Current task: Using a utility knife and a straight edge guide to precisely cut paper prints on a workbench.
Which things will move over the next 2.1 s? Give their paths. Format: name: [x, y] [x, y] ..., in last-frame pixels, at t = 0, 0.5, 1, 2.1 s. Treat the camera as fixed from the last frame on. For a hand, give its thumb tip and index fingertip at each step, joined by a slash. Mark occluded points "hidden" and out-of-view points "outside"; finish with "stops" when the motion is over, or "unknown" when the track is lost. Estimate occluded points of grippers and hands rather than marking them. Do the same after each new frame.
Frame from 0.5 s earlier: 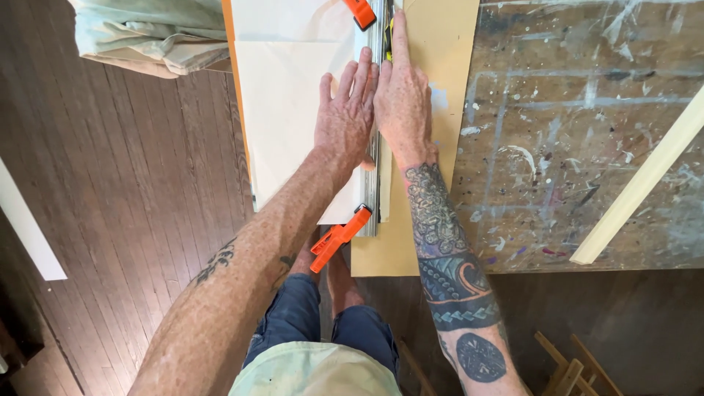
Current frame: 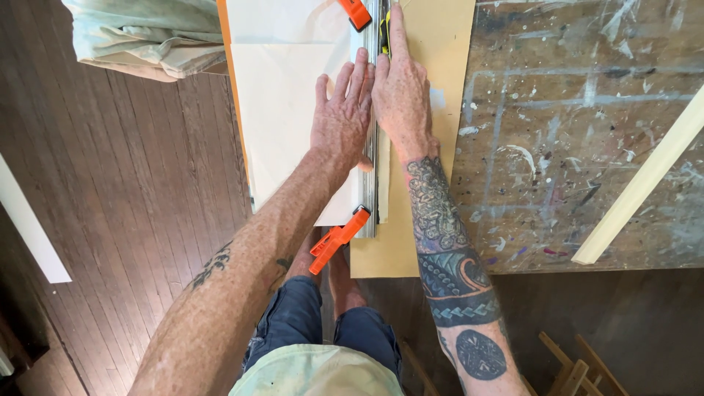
yellow and black utility knife: [386, 33] [384, 36] [379, 53] [382, 154]
right hand: [387, 56]/[397, 4] [383, 59]/[394, 6] [371, 74]/[391, 26] [385, 189]/[389, 145]

